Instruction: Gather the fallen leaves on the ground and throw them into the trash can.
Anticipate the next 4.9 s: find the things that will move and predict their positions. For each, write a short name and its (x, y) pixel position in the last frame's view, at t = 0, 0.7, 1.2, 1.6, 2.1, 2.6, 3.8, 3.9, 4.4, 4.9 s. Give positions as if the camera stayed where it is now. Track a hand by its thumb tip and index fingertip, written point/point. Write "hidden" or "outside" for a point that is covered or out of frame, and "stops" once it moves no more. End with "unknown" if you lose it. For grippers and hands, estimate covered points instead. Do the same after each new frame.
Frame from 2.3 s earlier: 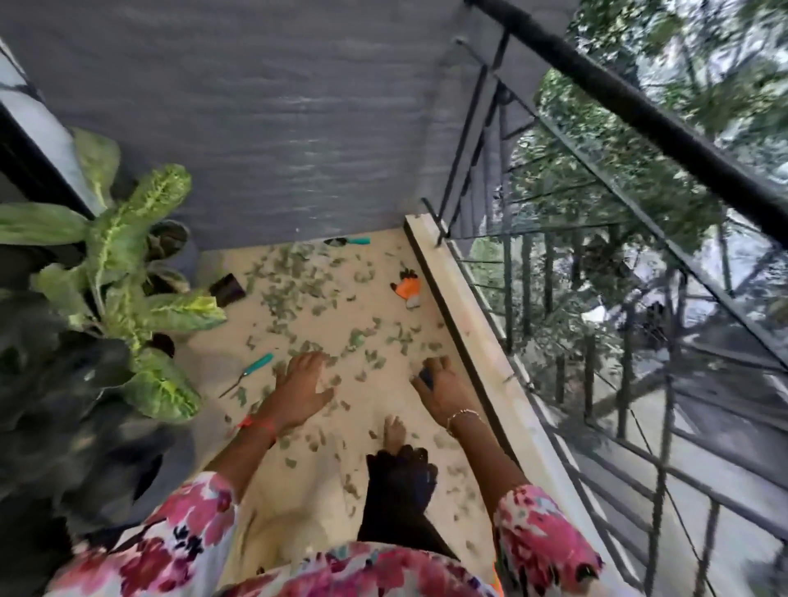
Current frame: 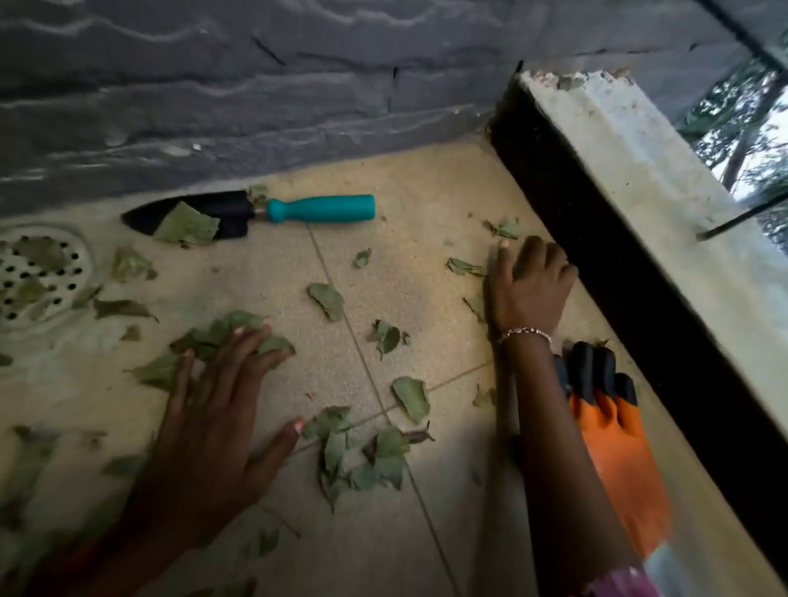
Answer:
bunch of dry green leaves: (215, 342) (239, 361) (214, 354) (214, 354) (214, 354) (121, 318) outside outside outside outside
left hand: (298, 421)/(285, 357) (247, 417)/(245, 351) (149, 386)/(138, 320) (144, 381)/(135, 318) (141, 381)/(130, 317) (131, 379)/(108, 314) outside outside outside outside
right hand: (510, 233)/(532, 236) (334, 284)/(345, 246) (240, 239)/(237, 215) (268, 177)/(289, 162) (260, 158)/(271, 156) (120, 298)/(124, 276) outside outside outside outside

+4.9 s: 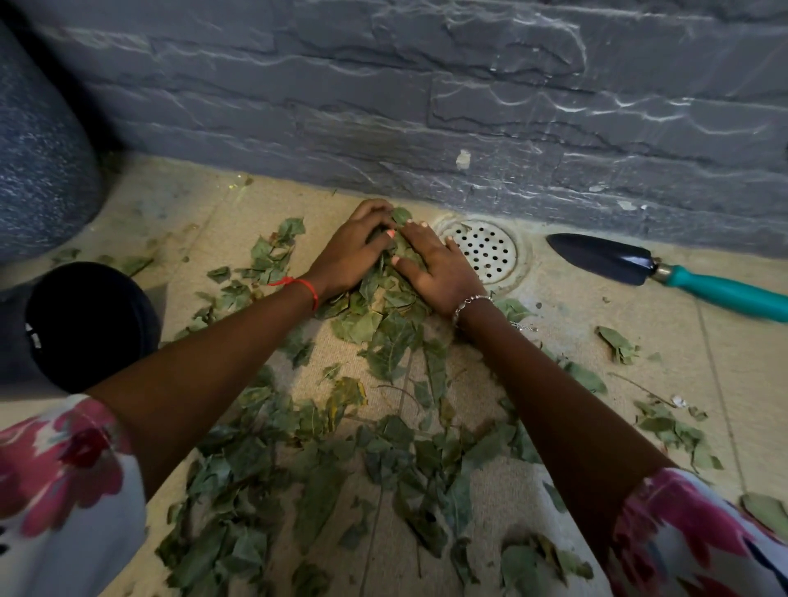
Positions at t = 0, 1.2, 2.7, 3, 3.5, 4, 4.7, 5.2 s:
bunch of dry green leaves: (388, 281) (357, 342) (343, 365) (347, 365) (325, 362) (331, 360) (333, 357) (342, 362)
small black plastic pot: (74, 330) (74, 330) (74, 330) (74, 330) (40, 336) outside outside outside
left hand: (390, 230)/(396, 223) (345, 287)/(366, 284) (282, 308)/(257, 278) (254, 296)/(230, 276) (216, 288)/(164, 263) (173, 263)/(95, 252) (158, 247)/(123, 239) (298, 295)/(301, 285)
right hand: (395, 255)/(402, 219) (365, 297)/(363, 284) (400, 366)/(414, 329) (398, 364)/(418, 323) (386, 356)/(414, 301) (394, 352)/(419, 297) (385, 351)/(415, 300) (385, 352)/(408, 307)

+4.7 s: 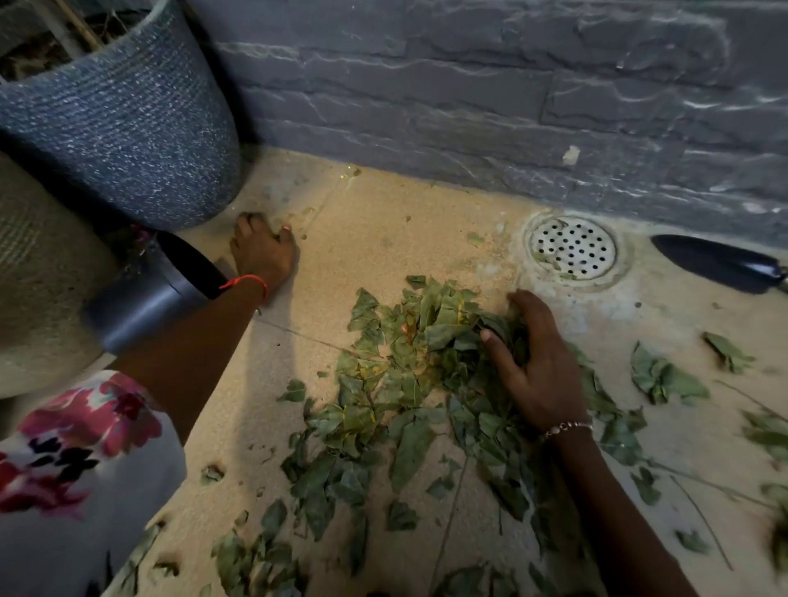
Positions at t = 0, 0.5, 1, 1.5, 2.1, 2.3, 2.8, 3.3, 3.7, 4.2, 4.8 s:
bunch of dry green leaves: (433, 330) (439, 335) (478, 343) (483, 354) (486, 350) (484, 349) (485, 376) (528, 393) (533, 399) (536, 399) (507, 381)
small black plastic pot: (154, 289) (192, 301) stops
left hand: (283, 226)/(256, 218) (402, 274)/(403, 266) (453, 289)/(458, 270) (469, 312)/(465, 272) (468, 312)/(464, 273) (467, 307)/(461, 271) (474, 311)/(477, 287) (506, 343)/(508, 316) (507, 356)/(511, 320) (507, 358)/(509, 325) (484, 332)/(493, 318)
right hand: (484, 329)/(510, 287) (483, 330)/(502, 293) (547, 271)/(554, 257) (539, 295)/(538, 272) (519, 291)/(510, 271) (482, 262)/(484, 228) (524, 309)/(519, 335) (612, 396)/(613, 355) (734, 456)/outside (764, 473)/outside (547, 365)/(567, 333)

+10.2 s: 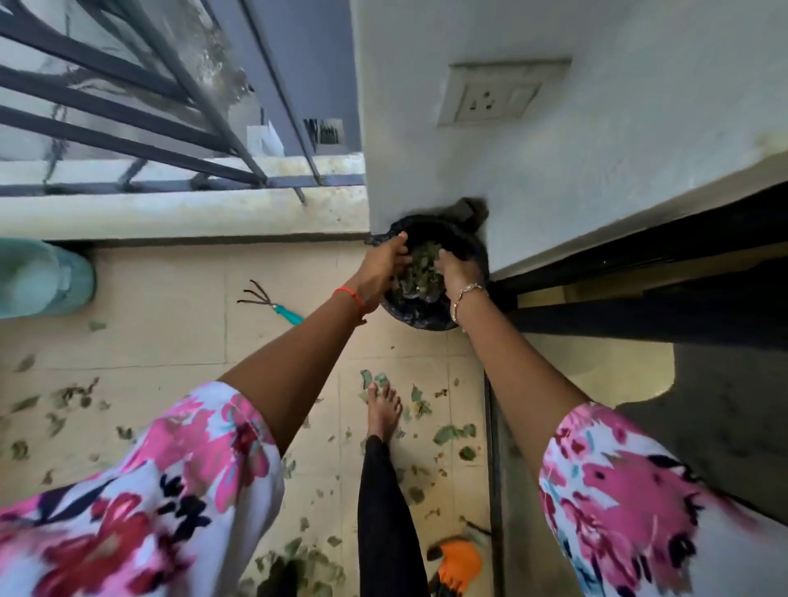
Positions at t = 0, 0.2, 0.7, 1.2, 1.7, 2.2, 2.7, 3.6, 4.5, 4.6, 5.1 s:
left hand: (408, 236)/(417, 251) (292, 263)/(318, 270) unknown
right hand: (433, 252)/(426, 266) (335, 267)/(323, 288) unknown

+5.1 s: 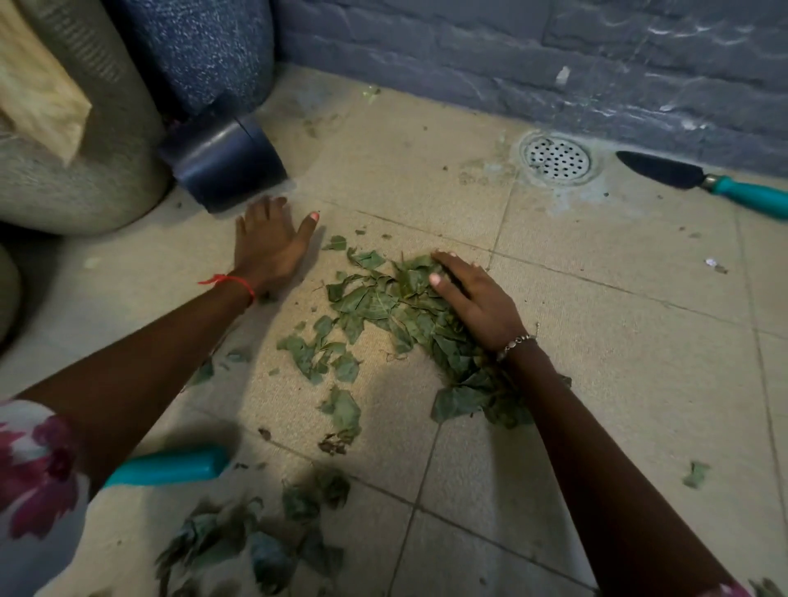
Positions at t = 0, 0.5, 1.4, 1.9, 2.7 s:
pile of dry green leaves: (412, 308) (411, 307) (395, 340) (416, 371) (422, 392)
left hand: (313, 214)/(286, 197) (394, 245)/(375, 216) (264, 333)/(216, 310) (372, 335)/(347, 297) (376, 345)/(365, 306)
right hand: (429, 276)/(431, 248) (419, 275)/(431, 248) (417, 295)/(426, 265) (441, 305)/(413, 315) (524, 325)/(517, 320)

